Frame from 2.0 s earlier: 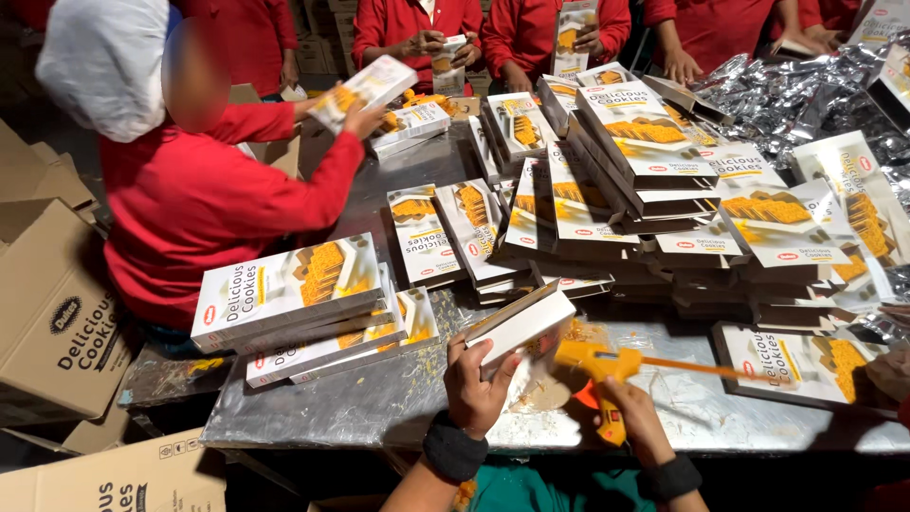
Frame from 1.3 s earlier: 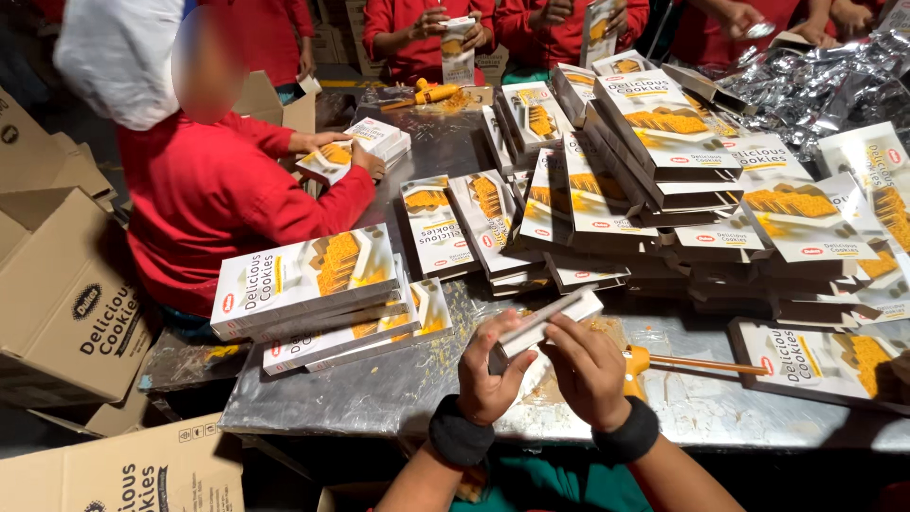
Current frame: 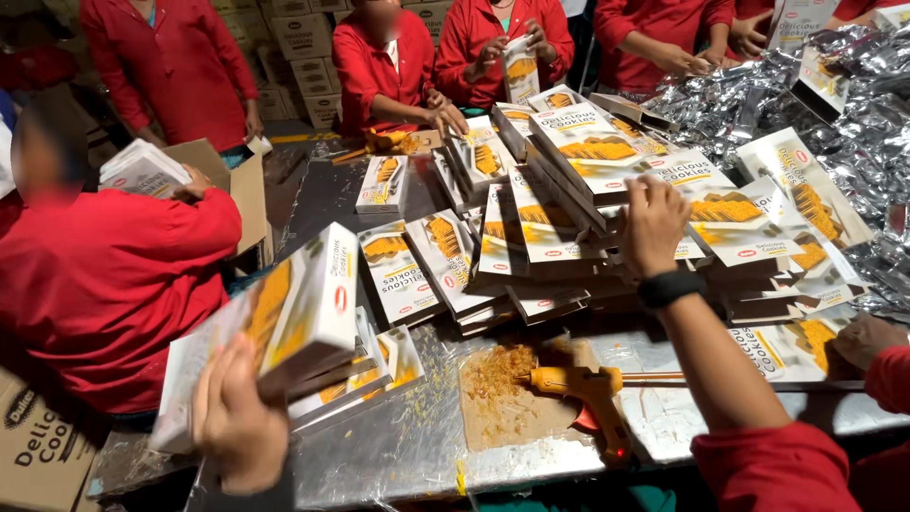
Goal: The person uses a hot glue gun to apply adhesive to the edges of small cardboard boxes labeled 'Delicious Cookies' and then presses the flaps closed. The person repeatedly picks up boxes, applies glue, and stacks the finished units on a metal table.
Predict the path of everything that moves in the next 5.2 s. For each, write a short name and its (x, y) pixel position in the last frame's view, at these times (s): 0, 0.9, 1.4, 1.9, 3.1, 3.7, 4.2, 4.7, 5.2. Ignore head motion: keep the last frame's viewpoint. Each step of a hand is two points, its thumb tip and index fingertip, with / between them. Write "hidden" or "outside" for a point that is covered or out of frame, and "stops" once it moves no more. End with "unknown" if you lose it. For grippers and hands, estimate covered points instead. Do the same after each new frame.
orange hot glue gun: (586, 390) (586, 390) (586, 390) (586, 390) (587, 397) (613, 377) (575, 445) (590, 430) (585, 388)
white Delicious Cookies box: (291, 320) (253, 337) (253, 337) (253, 337) (253, 337) hidden hidden hidden hidden
white Delicious Cookies box: (590, 149) (522, 353) (514, 399) (548, 412) (520, 389) (493, 373) (489, 376) (483, 386) (486, 385)
left hand: (280, 375)/(251, 346) (500, 375)/(468, 322) (492, 416)/(446, 381) (516, 438)/(484, 394) (500, 413)/(474, 394) (488, 398)/(455, 393) (484, 405)/(458, 399) (491, 404)/(460, 399) (491, 402)/(457, 392)
right hand: (620, 212)/(625, 185) (542, 282)/(540, 272) (578, 396)/(582, 356) (590, 443)/(591, 391) (596, 417)/(596, 414) (602, 434)/(586, 400) (603, 505)/(555, 463) (616, 480)/(583, 438) (593, 396)/(590, 408)

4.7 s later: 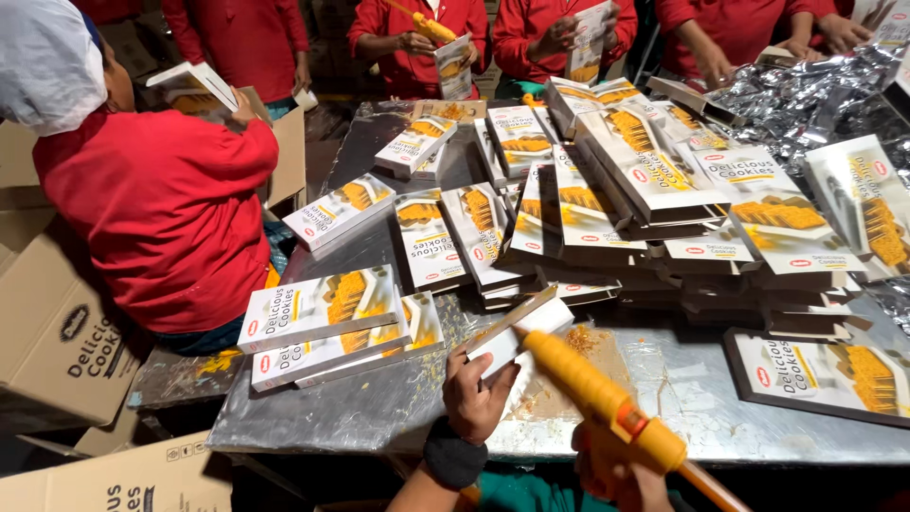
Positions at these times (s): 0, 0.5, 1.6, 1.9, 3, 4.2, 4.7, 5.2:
orange hot glue gun: (609, 405) (606, 371) (610, 363) stops
white Delicious Cookies box: (515, 341) (519, 341) (529, 354) (523, 367) (319, 282) (321, 299) stops
white Delicious Cookies box: (651, 159) (651, 159) (651, 159) (651, 159) (644, 129) (527, 369) stops
left hand: (515, 366)/(487, 355) (516, 364)/(485, 349) (527, 378)/(507, 365) (527, 401)/(478, 367) (383, 304)/(349, 280) (503, 385)/(465, 328) (499, 372)/(492, 363) (497, 373)/(490, 360)
right hand: (629, 453)/(600, 412) (614, 379)/(608, 391) (546, 366)/(572, 328) (507, 408)/(528, 354) (676, 164)/(678, 166) (570, 385)/(596, 341) (580, 370)/(569, 349) (576, 380)/(597, 353)

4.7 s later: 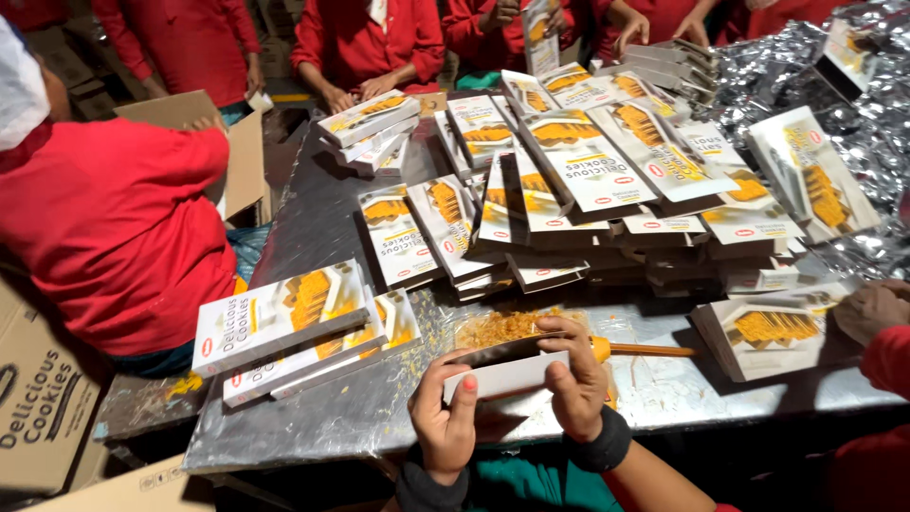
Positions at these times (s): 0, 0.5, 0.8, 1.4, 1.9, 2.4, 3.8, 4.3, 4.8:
orange hot glue gun: (599, 350) (599, 350) (599, 350) (581, 364) (597, 367) (578, 412) (572, 355) stops
white Delicious Cookies box: (505, 377) (510, 372) (509, 372) (505, 361) (493, 353) (495, 345) (486, 355) (507, 366) (495, 368)
left hand: (471, 378)/(464, 370) (470, 379)/(461, 367) (484, 383)/(469, 364) (495, 380)/(469, 364) (487, 370)/(453, 358) (487, 369)/(462, 360) (493, 374)/(459, 364) (504, 389)/(474, 367) (502, 394)/(456, 362)
right hand: (553, 366)/(540, 345) (550, 377)/(568, 347) (554, 374)/(539, 349) (582, 388)/(587, 390) (591, 405)/(578, 378) (601, 469)/(552, 425) (542, 373)/(540, 349) (528, 372)/(563, 361) (511, 385)/(524, 338)

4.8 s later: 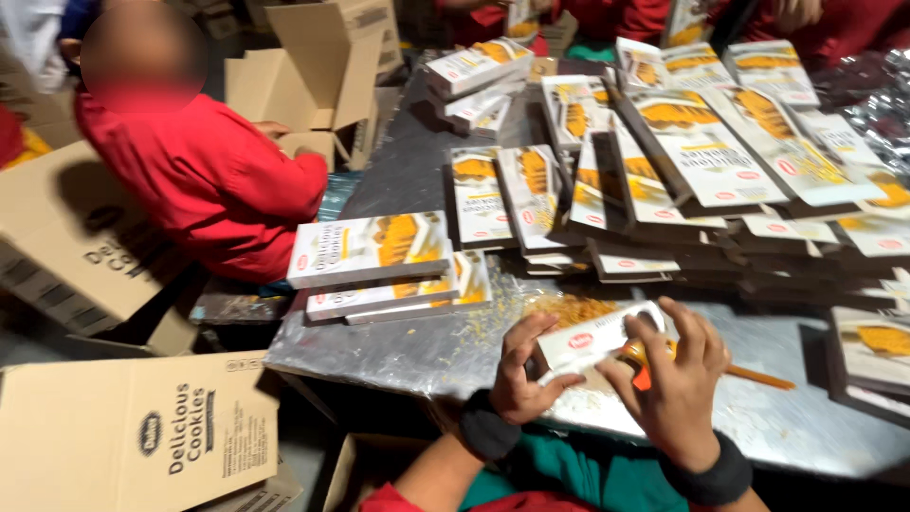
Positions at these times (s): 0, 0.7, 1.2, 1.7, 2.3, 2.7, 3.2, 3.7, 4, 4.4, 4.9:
orange hot glue gun: (643, 356) (643, 356) (643, 356) (643, 356) (643, 356) (643, 356) (643, 356) (643, 356) (643, 356) (661, 372) (671, 375)
white Delicious Cookies box: (600, 341) (470, 281) (455, 311) (410, 336) (422, 272) (422, 281) stops
white Delicious Cookies box: (700, 149) (700, 149) (716, 152) (714, 151) (729, 155) (696, 280) (621, 357) (662, 368) (642, 371) (628, 348) (613, 343)
left hand: (581, 372)/(546, 328) (457, 320)/(419, 302) (459, 321)/(463, 311) (429, 338)/(435, 329) (502, 309)/(493, 266) (644, 308)/(621, 255) (574, 387)/(544, 323) (595, 382)/(582, 361) (606, 403)/(583, 365) (592, 377)/(566, 347) (575, 367)/(551, 348)
right hand: (597, 365)/(625, 322) (696, 246)/(710, 218) (753, 214)/(751, 205) (756, 215)/(745, 208) (802, 109)/(799, 115) (717, 221)/(711, 218) (639, 389)/(674, 355) (676, 381)/(688, 368) (675, 366)/(660, 364) (651, 402)/(655, 401) (654, 395)/(623, 374)

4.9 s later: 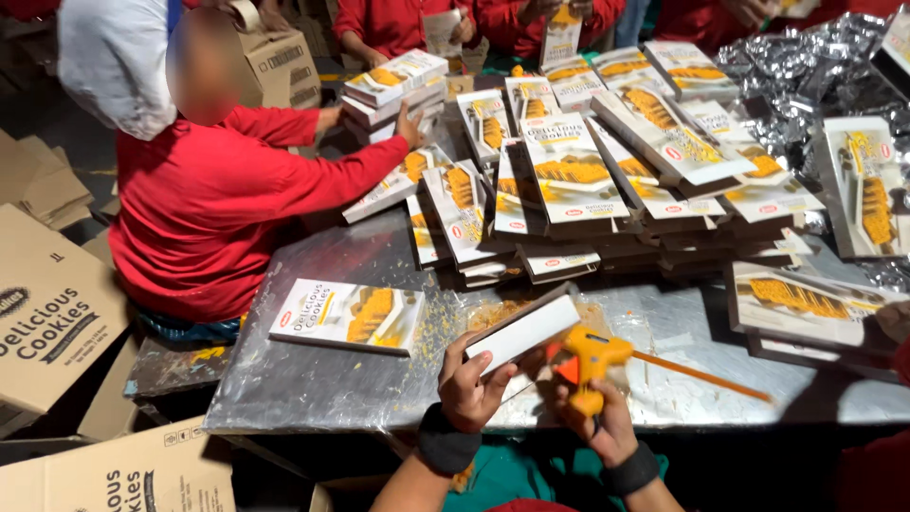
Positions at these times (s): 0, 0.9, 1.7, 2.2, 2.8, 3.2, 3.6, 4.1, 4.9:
orange hot glue gun: (594, 356) (580, 373) (586, 343) (598, 315) stops
white Delicious Cookies box: (520, 338) (500, 320) (500, 319) (517, 320) (523, 326) (496, 325) (376, 312) (353, 305) (353, 305)
white Delicious Cookies box: (572, 168) (572, 168) (572, 168) (572, 168) (572, 168) (572, 168) (587, 154) (564, 244) (548, 346)
left hand: (512, 364)/(484, 351) (504, 351)/(481, 344) (503, 348)/(478, 338) (516, 354)/(487, 342) (522, 357)/(483, 341) (490, 371)/(474, 342) (404, 342)/(388, 311) (543, 285)/(499, 226) (520, 373)/(503, 339)
right hand: (595, 376)/(567, 361) (616, 431)/(577, 393) (604, 355)/(608, 361) (537, 337)/(541, 310) (530, 356)/(548, 306) (520, 345)/(527, 306) (612, 201)/(608, 194) (599, 202)/(602, 199) (593, 360)/(583, 334)

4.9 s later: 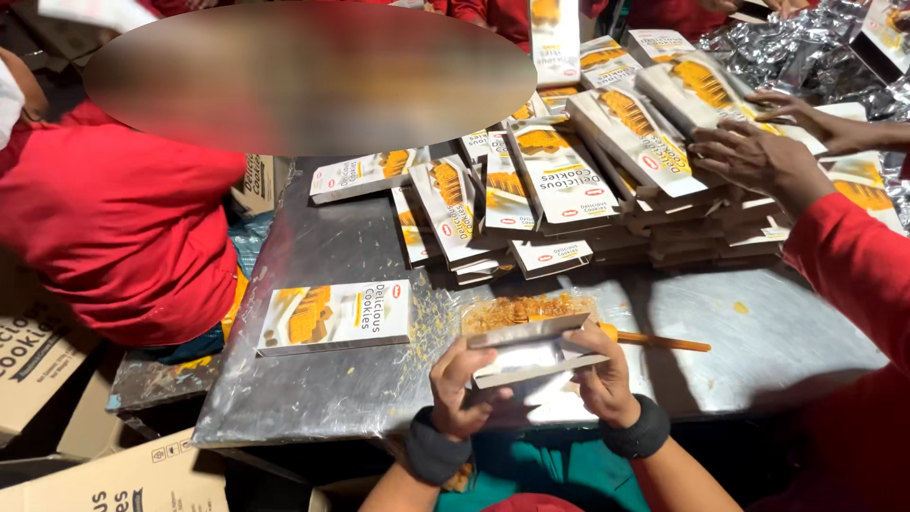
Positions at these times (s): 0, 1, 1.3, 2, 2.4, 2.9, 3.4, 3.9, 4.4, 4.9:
orange hot glue gun: (604, 333) (585, 352) (588, 356) (608, 415) (577, 394) (612, 381) (572, 339) (549, 345) stops
white Delicious Cookies box: (532, 358) (510, 357) (506, 355) (493, 337) (495, 332) (492, 336) (496, 337) (515, 343) (519, 344) (436, 356)
left hand: (505, 387)/(486, 353) (507, 373)/(479, 354) (498, 371)/(471, 348) (491, 361)/(464, 354) (495, 363)/(470, 359) (494, 362)/(463, 354) (498, 361)/(468, 352) (508, 369)/(466, 355) (511, 376)/(475, 365) (433, 393)/(407, 365)
right hand: (580, 366)/(569, 339) (586, 387)/(590, 375) (610, 364)/(573, 357) (624, 471)/(584, 404) (593, 453)/(562, 406) (619, 402)/(582, 386) (584, 339)/(597, 323) (529, 346)/(574, 321) (505, 401)/(518, 335) (544, 353)/(552, 328)

